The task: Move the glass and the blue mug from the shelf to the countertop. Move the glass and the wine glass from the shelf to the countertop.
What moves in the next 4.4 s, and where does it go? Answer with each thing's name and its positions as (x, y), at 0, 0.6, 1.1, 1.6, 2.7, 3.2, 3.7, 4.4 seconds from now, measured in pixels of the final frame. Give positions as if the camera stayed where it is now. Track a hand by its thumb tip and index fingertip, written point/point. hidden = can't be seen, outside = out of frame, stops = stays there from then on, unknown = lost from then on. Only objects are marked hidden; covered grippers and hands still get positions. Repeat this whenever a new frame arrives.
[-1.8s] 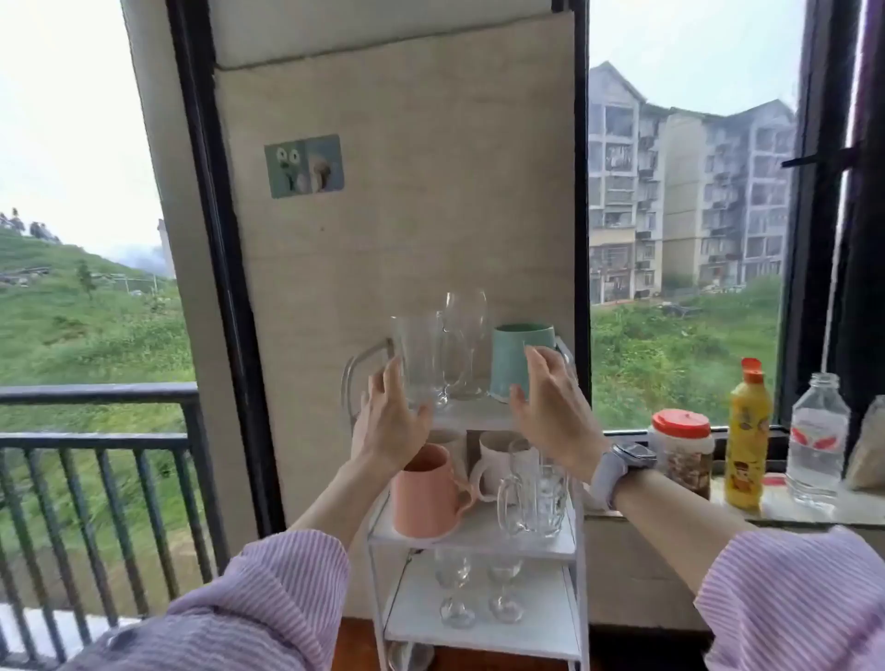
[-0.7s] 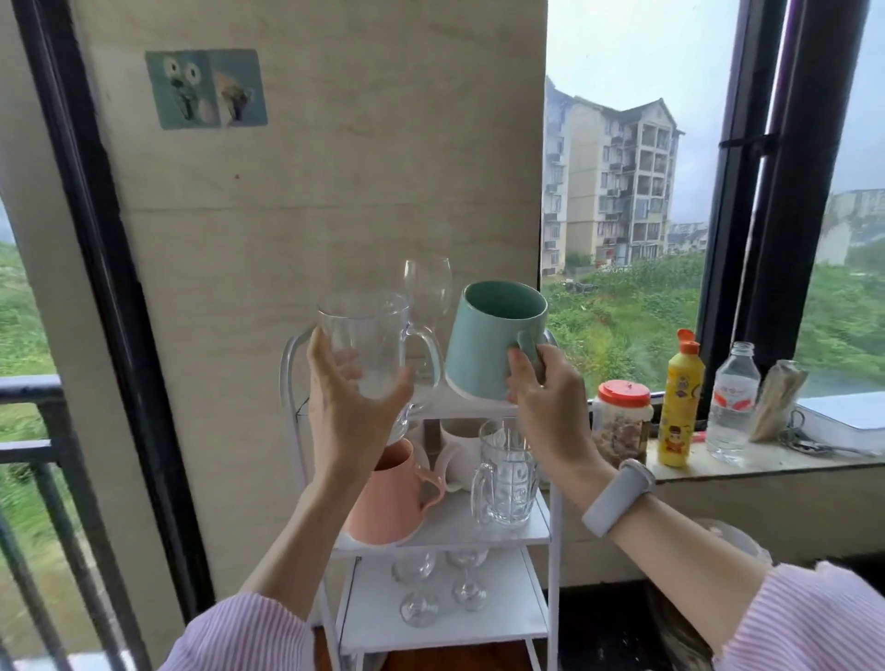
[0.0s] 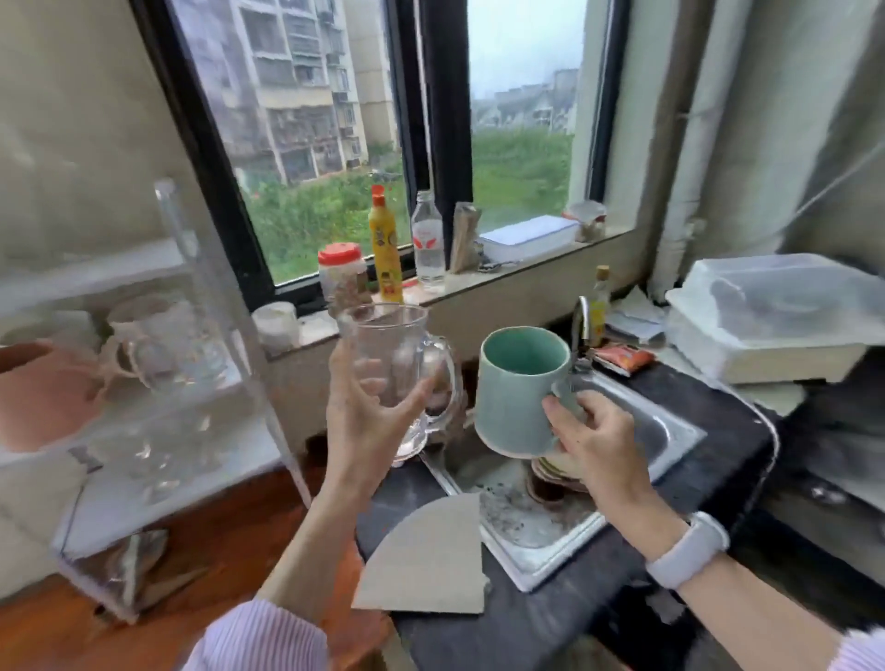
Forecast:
plain clear glass mug: (387, 374) outside outside outside outside outside stops
blue-green ceramic mug: (523, 392) outside outside outside outside stops
left hand: (443, 379)/(358, 312) outside outside outside outside outside outside (858, 491)/(804, 471)
right hand: (548, 397)/(556, 422) outside outside outside outside outside outside (875, 438)/(824, 425)

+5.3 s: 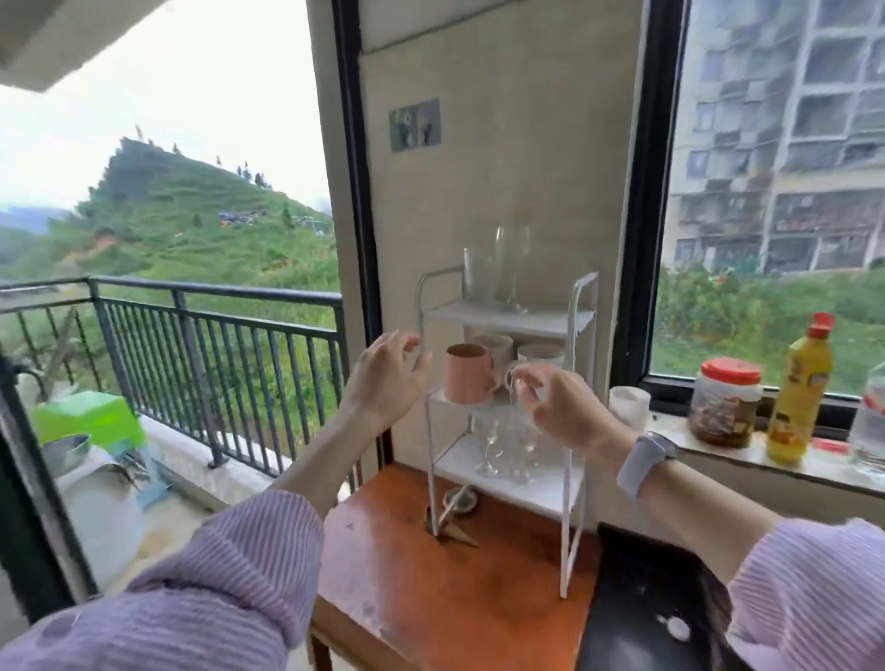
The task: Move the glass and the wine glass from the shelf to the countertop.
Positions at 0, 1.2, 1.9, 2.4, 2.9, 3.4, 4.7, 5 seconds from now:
ribbed glass mug: (480, 277) (484, 269) (512, 305) outside hidden hidden hidden hidden
large wine glass: (513, 263) (516, 255) (571, 310) hidden hidden hidden hidden hidden
left hand: (426, 346)/(421, 337) (502, 269)/(472, 248) (528, 313)/(502, 266) outside unknown
right hand: (518, 379)/(511, 369) (501, 254)/(510, 258) (553, 304)/(605, 290) outside unknown

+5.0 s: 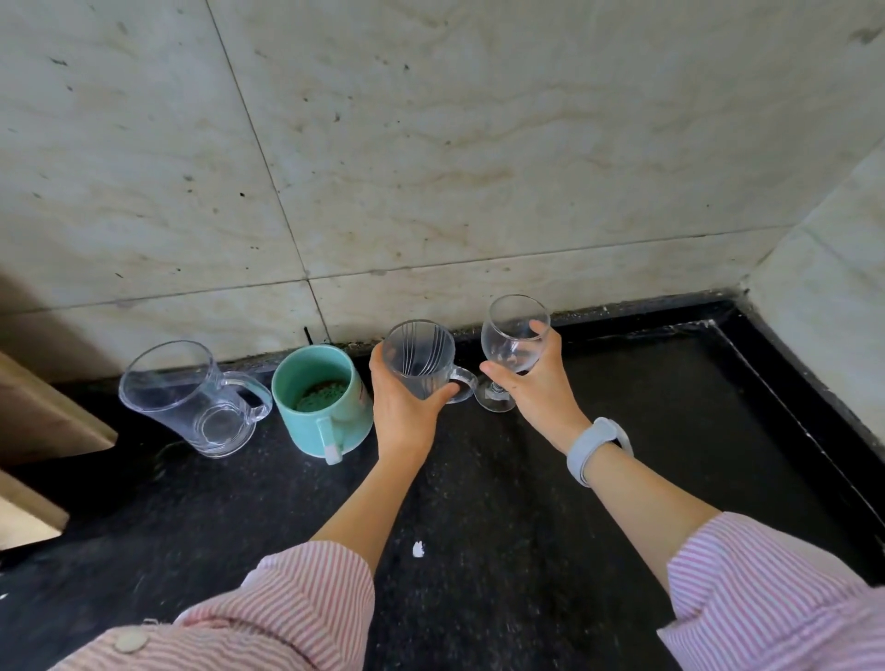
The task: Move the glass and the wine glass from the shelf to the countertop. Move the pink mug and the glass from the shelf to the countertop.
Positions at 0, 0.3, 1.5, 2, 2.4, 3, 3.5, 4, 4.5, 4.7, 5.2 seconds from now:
left hand: (455, 385)/(385, 335) (440, 396)/(373, 348) unknown

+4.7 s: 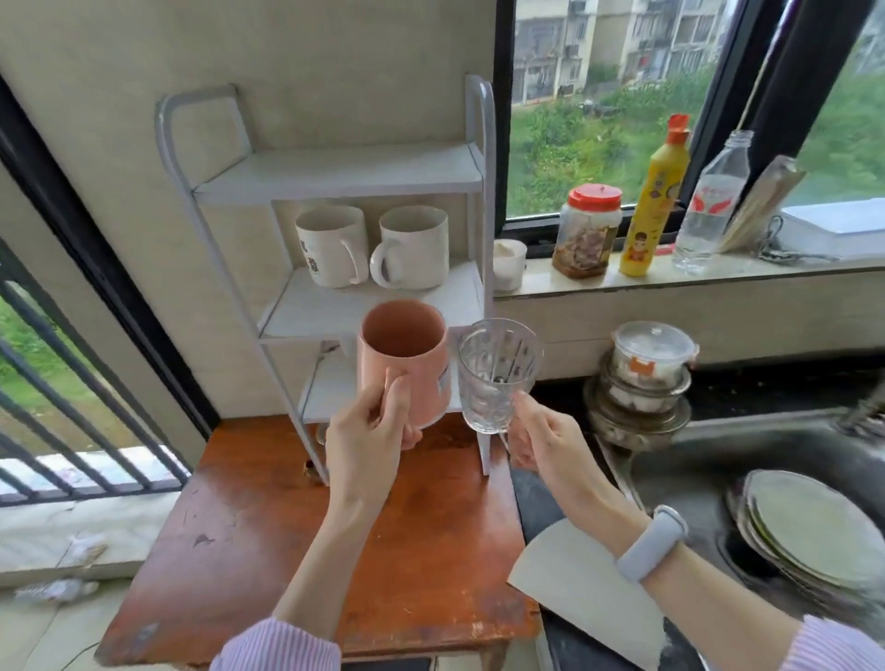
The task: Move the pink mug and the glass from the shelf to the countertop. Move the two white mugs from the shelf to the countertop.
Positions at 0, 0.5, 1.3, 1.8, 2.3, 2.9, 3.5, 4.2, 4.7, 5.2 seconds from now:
pink ceramic mug: (404, 360) outside hidden hidden hidden hidden hidden hidden hidden hidden
square-patterned glass mug: (496, 374) outside hidden hidden hidden hidden hidden hidden hidden hidden
left hand: (401, 377)/(416, 418) outside unknown
right hand: (513, 393)/(531, 449) outside unknown

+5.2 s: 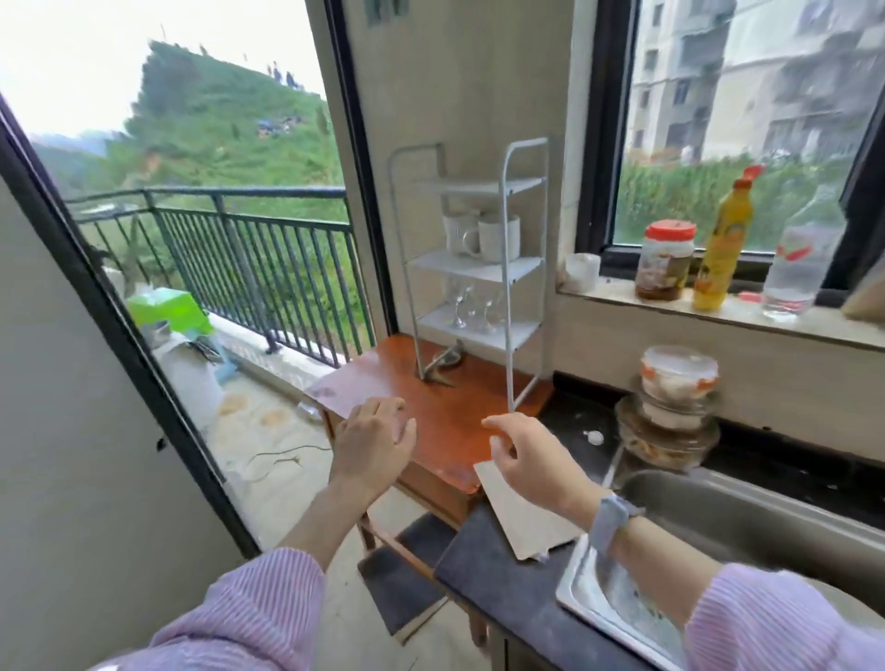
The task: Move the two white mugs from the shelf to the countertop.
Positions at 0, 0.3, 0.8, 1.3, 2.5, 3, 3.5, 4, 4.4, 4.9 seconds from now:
white mug with dark print: (462, 231) (462, 231) (462, 231) (453, 227) (432, 255) (510, 330) outside hidden hidden hidden
white mug with orange print: (499, 237) (499, 237) (499, 237) (494, 234) (472, 267) (558, 375) outside hidden hidden hidden
left hand: (410, 417)/(402, 400) (399, 323)/(398, 311) (428, 254)/(429, 247) (458, 236)/(461, 230) (425, 262)/(412, 276) (496, 338)/(481, 355) outside unknown
right hand: (492, 435)/(481, 417) (463, 324)/(459, 314) (454, 256)/(461, 244) (465, 249)/(457, 247) (458, 273)/(458, 291) (541, 389)/(535, 413) outside unknown

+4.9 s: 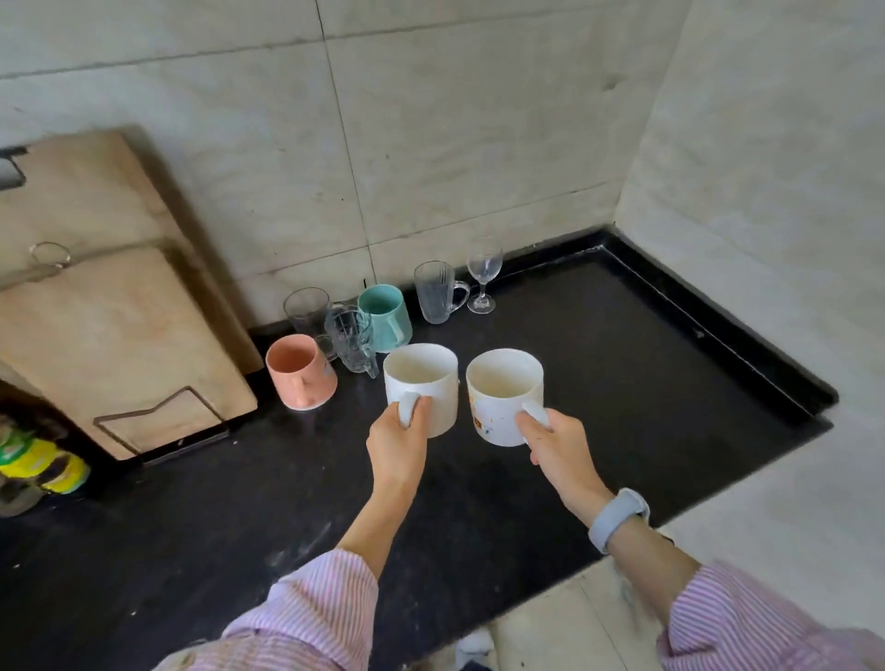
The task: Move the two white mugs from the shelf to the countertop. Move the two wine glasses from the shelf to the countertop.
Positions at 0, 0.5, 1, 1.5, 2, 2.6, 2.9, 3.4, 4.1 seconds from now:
white mug with dark print: (422, 389) (415, 356) (431, 334) (431, 326) (429, 329) (429, 329) hidden hidden hidden
white mug with orange print: (505, 396) (471, 341) (479, 318) (478, 310) (476, 306) hidden hidden hidden hidden
left hand: (421, 402)/(425, 414) (420, 366)/(422, 385) (432, 343)/(434, 359) (434, 341)/(431, 347) (430, 365)/(409, 351) outside unknown
right hand: (518, 413)/(513, 424) (483, 355)/(488, 371) (486, 335)/(491, 349) (483, 329)/(489, 346) (486, 334)/(489, 318) outside unknown

